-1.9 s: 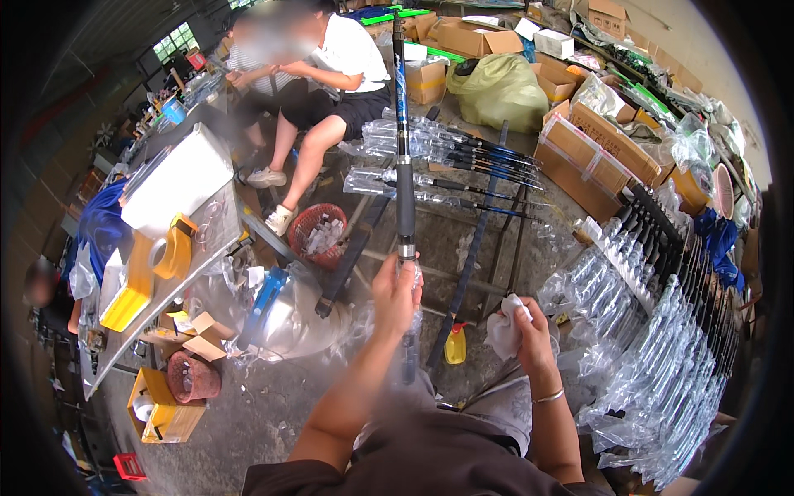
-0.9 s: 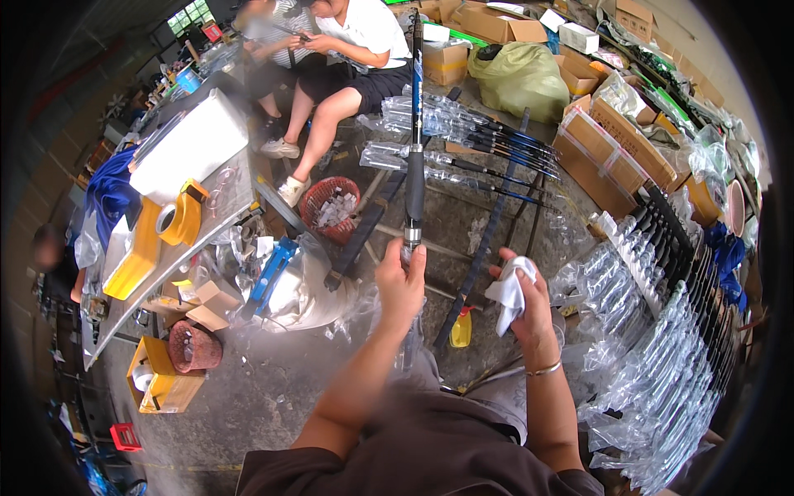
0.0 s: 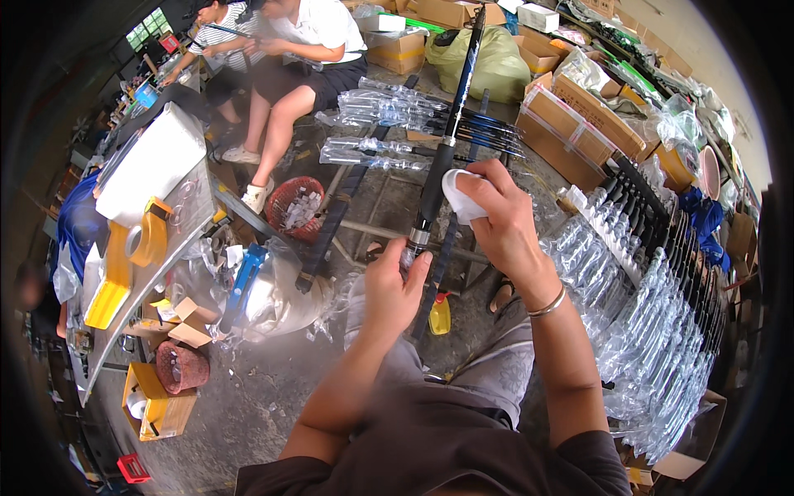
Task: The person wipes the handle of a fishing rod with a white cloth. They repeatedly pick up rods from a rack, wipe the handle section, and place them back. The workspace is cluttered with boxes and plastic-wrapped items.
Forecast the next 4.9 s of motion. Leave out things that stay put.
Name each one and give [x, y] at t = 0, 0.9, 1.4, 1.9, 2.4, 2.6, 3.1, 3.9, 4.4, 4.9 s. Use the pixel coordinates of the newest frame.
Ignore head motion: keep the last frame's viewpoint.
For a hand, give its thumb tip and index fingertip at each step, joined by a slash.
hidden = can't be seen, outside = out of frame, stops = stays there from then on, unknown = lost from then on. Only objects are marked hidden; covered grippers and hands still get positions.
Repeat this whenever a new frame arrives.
black and blue fishing rod with plastic-wrapped butt: [433, 192] [474, 217] [480, 227] [481, 237] [476, 241] [476, 237] [476, 234] [482, 232] [482, 216] [464, 202]
white cloth: [462, 195] [492, 215] [511, 201] [495, 244] [544, 209] [487, 251] [462, 295] [509, 227] [452, 277] [481, 269]
left hand: [426, 255]/[415, 246] [451, 280]/[456, 274] [443, 286]/[457, 289] [431, 289]/[459, 306] [417, 288]/[451, 314] [423, 280]/[453, 307] [442, 294]/[441, 281] [437, 290]/[436, 260] [446, 278]/[438, 251] [439, 274]/[447, 259]
right hand: [476, 208]/[457, 183] [497, 229]/[490, 206] [512, 212]/[512, 188] [497, 254]/[492, 234] [544, 219]/[551, 191] [486, 265]/[486, 243] [476, 301]/[463, 277] [513, 246]/[514, 216] [477, 294]/[461, 271] [490, 283]/[482, 263]

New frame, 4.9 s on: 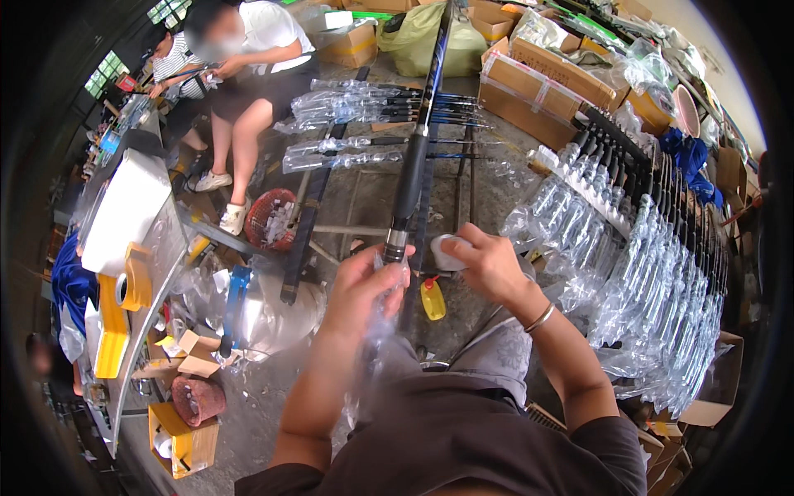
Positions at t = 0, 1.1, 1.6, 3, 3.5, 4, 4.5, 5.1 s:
black and blue fishing rod with plastic-wrapped butt: [407, 188] [552, 188] [621, 205] [619, 210] [623, 216] hidden hidden hidden
white cloth: [448, 252] [513, 330] [495, 337] [504, 331] [513, 336] [482, 323] [454, 331] [453, 335]
left hand: [397, 267]/[407, 249] [532, 233]/[534, 225] [612, 229]/[612, 229] [611, 232]/[595, 221] [607, 238]/[602, 219] [418, 256]/[415, 241] [360, 163]/[362, 146] [367, 134]/[371, 119]
right hand: [461, 263]/[446, 246] [507, 334]/[501, 316] [494, 338]/[489, 322] [508, 321]/[499, 309] [518, 322]/[506, 313] [494, 317]/[483, 311] [468, 315]/[458, 324] [463, 319]/[455, 324]

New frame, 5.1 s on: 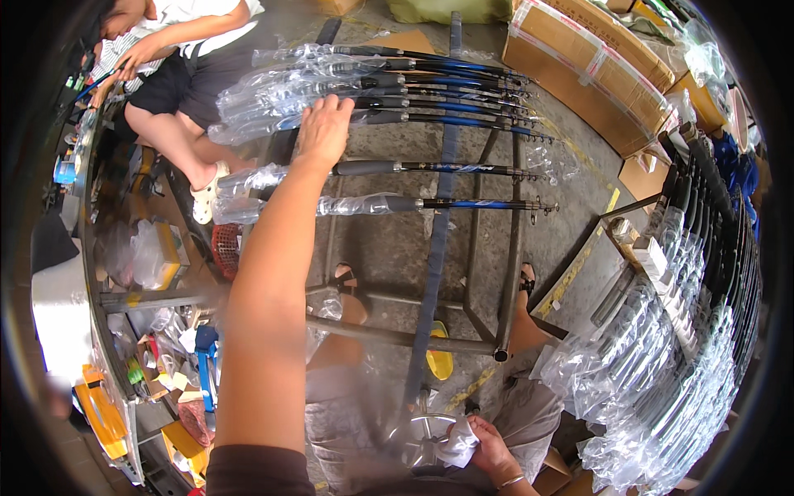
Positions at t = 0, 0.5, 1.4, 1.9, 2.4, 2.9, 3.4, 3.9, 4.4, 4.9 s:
black and blue fishing rod with plastic-wrapped butt: [377, 118] [394, 114] hidden outside [256, 495] outside outside outside outside outside
white cloth: [457, 441] [457, 443] [456, 430] [462, 433] outside outside outside outside hidden hidden
left hand: [342, 131]/[347, 107] [332, 123]/[339, 112] [30, 202]/[54, 116] outside outside/[320, 493] outside outside outside outside outside
right hand: [472, 423]/[462, 424] [477, 422]/[461, 424] [467, 409]/[465, 414] [470, 413]/[468, 418] outside/[454, 493] outside unknown

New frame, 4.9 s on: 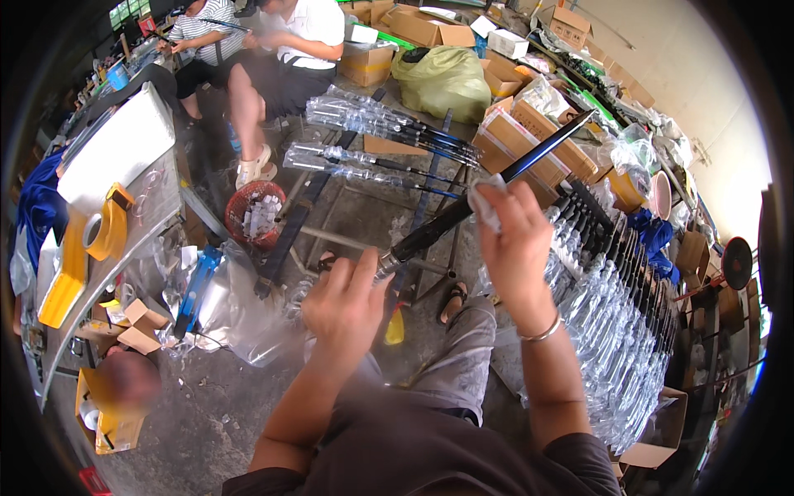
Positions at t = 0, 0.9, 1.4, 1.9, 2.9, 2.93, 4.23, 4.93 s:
black and blue fishing rod with plastic-wrapped butt: [433, 228] [434, 229] [437, 229] [412, 222] [416, 231] [416, 230] [409, 244] [413, 229]
white cloth: [486, 200] [447, 237] [428, 259] [477, 261] [480, 271] [481, 273] [440, 242] [447, 215]
left hand: [385, 277]/[372, 252] [397, 289]/[383, 260] [392, 283]/[383, 251] [372, 278]/[360, 253] [378, 287]/[365, 264] [378, 288]/[365, 264] [371, 290]/[361, 262] [389, 293]/[375, 271]
right hand: [484, 213]/[484, 195] [453, 250]/[446, 232] [434, 277]/[422, 262] [476, 255]/[475, 233] [484, 241]/[478, 242] [484, 241]/[478, 242] [449, 256]/[442, 237] [451, 243]/[448, 219]

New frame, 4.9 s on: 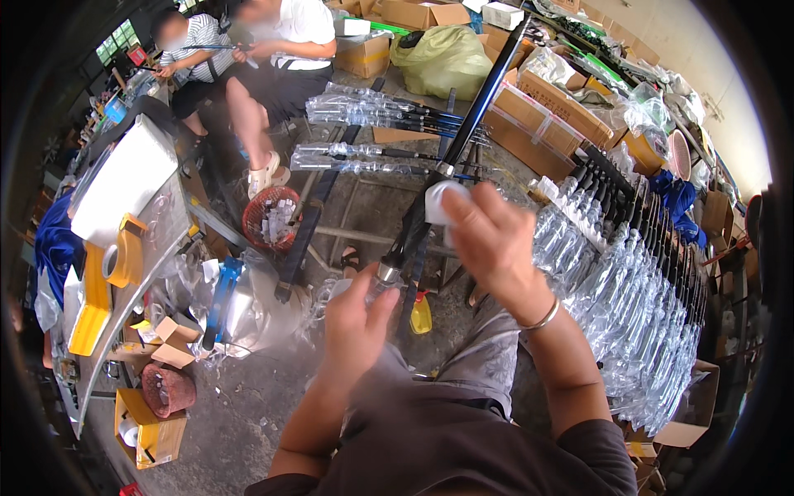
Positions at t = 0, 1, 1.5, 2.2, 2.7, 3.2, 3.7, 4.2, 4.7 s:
black and blue fishing rod with plastic-wrapped butt: [414, 221] [428, 224] [431, 232] [427, 249] [431, 248] [433, 246] [436, 239] [439, 238] [447, 240]
white cloth: [444, 203] [431, 239] [424, 268] [443, 244] [456, 241] [456, 219] [453, 218] [455, 226] [458, 232]
left hand: [396, 289]/[381, 268] [405, 295]/[389, 267] [401, 306]/[404, 276] [385, 302]/[422, 317] [386, 299]/[426, 329] [391, 300]/[426, 326] [414, 302]/[424, 300] [422, 306]/[419, 294] [426, 309]/[426, 299]
right hand: [453, 232]/[444, 207] [451, 250]/[437, 232] [447, 265]/[436, 251] [457, 251]/[447, 233] [456, 254]/[454, 235] [463, 240]/[460, 217] [457, 256]/[445, 237] [465, 255]/[456, 232] [471, 255]/[467, 232]

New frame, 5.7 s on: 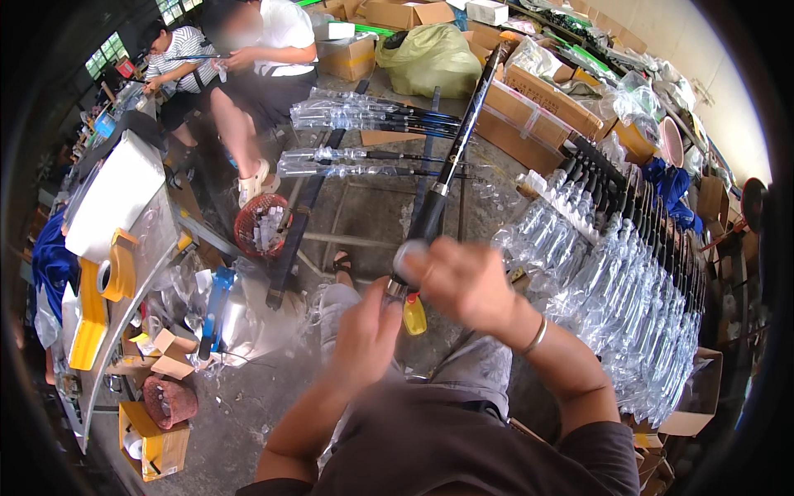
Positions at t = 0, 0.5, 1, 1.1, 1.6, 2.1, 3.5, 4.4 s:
black and blue fishing rod with plastic-wrapped butt: [422, 233] [420, 232] [422, 231] [417, 236] [420, 235] [412, 236] [350, 247] [325, 287]
white cloth: [409, 259] [408, 259] [408, 264] [440, 208] [451, 204] [408, 265] [454, 255] [418, 298]
left hand: [398, 305]/[391, 280] [397, 300]/[384, 265] [388, 304]/[375, 265] [388, 307]/[375, 268] [390, 309]/[379, 273] [388, 310]/[382, 282] [341, 298]/[348, 288] [331, 318]/[322, 317]
right hand: [438, 262]/[422, 242] [437, 259]/[424, 236] [436, 265]/[422, 244] [443, 253]/[431, 231] [451, 243]/[440, 221] [436, 265]/[422, 249] [477, 232]/[444, 226] [452, 274]/[417, 276]

